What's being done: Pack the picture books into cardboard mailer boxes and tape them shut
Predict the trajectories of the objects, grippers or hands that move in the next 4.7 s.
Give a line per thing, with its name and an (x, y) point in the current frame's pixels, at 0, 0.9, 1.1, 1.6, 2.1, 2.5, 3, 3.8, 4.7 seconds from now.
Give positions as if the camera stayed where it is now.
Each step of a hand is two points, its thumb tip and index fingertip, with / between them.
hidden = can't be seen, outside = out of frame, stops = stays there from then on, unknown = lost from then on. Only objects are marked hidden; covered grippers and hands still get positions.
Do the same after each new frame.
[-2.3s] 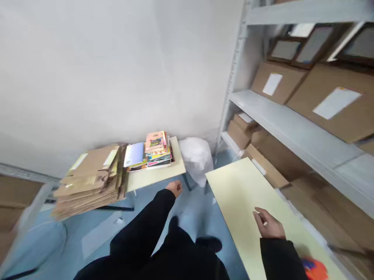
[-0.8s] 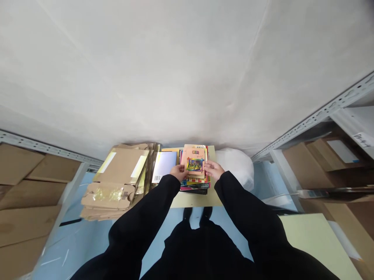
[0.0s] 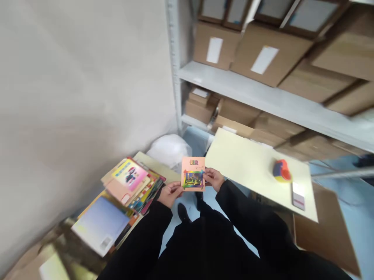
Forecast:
small peach picture book: (193, 173) (255, 163) (251, 162) (247, 162) (249, 164) (254, 161) (247, 164) (252, 162) (249, 163)
left hand: (184, 188)/(182, 184) (247, 170)/(243, 167) (244, 169)/(241, 168) (237, 168)/(236, 164) (237, 173)/(237, 168) (246, 165)/(247, 163) (242, 166)/(241, 162) (243, 168)/(242, 165) (247, 168)/(239, 164)
right hand: (203, 175)/(204, 174) (257, 167)/(258, 169) (251, 166)/(253, 168) (250, 171)/(250, 171) (249, 174)/(249, 174) (253, 171)/(252, 169) (249, 179)/(250, 176) (253, 173)/(252, 174) (247, 178)/(245, 173)

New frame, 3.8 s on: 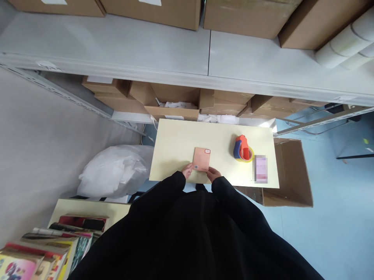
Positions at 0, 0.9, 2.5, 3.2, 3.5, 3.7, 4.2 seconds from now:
small peach picture book: (202, 159) (198, 162) (172, 146) (167, 130) stops
left hand: (192, 171)/(195, 163) (198, 168)/(193, 162) (167, 158)/(165, 152) (159, 140)/(161, 136) (159, 144)/(161, 136) (160, 145)/(160, 135) (154, 144)/(153, 139)
right hand: (205, 171)/(207, 169) (199, 181)/(196, 176) unknown

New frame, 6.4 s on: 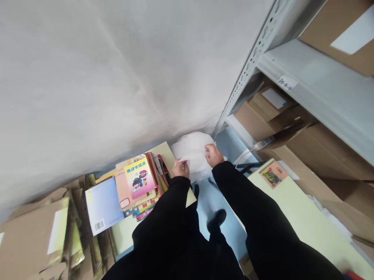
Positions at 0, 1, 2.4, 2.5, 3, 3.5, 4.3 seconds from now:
small peach picture book: (273, 174) (273, 174) (273, 174) (273, 174) (274, 174) (279, 181) (306, 263)
white foam wrapping sheet: (196, 154) (273, 237) (261, 223) (258, 221) stops
left hand: (185, 163)/(187, 161) (282, 216)/(277, 210) (263, 231)/(270, 224) (262, 225)/(270, 218) (261, 173)/(261, 168) (268, 181)/(266, 177) (289, 270)/(287, 255)
right hand: (207, 154)/(203, 148) outside (308, 262)/(308, 248) (305, 237)/(303, 224) (281, 190)/(281, 183) (284, 192)/(284, 191) outside/(307, 274)

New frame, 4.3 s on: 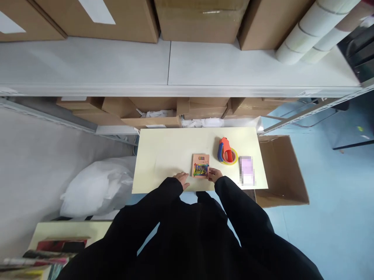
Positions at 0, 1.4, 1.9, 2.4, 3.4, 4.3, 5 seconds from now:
small peach picture book: (200, 166) hidden (188, 164) (187, 166) (181, 167) (169, 165) (165, 166)
white foam wrapping sheet: (184, 170) hidden (176, 167) (178, 165) (175, 164) (171, 163) (167, 166)

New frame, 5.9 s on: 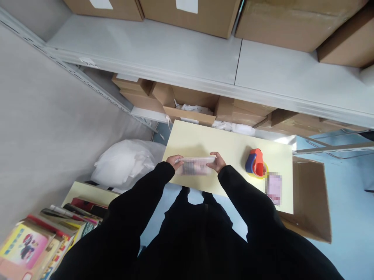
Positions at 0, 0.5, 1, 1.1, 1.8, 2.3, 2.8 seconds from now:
small peach picture book: (195, 166) (189, 149) (187, 129) stops
white foam wrapping sheet: (195, 166) (189, 149) (187, 129) stops
left hand: (184, 163)/(184, 161) (175, 148)/(176, 147) (175, 129)/(175, 130) unknown
right hand: (207, 165)/(209, 157) (199, 147)/(201, 148) (193, 131)/(194, 131) unknown

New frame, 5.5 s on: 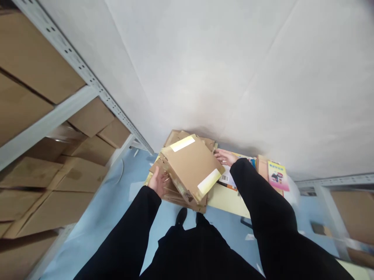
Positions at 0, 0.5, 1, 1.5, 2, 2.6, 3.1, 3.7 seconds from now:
cardboard mailer box: (192, 166) (182, 179) (191, 183) (276, 251) outside outside outside outside
left hand: (158, 166)/(171, 170) (171, 172)/(175, 169) (169, 169)/(174, 167) (244, 209)/(240, 195) outside outside outside outside
right hand: (218, 152)/(215, 150) (207, 191)/(208, 180) (215, 196)/(216, 184) outside/(307, 279) outside outside outside outside

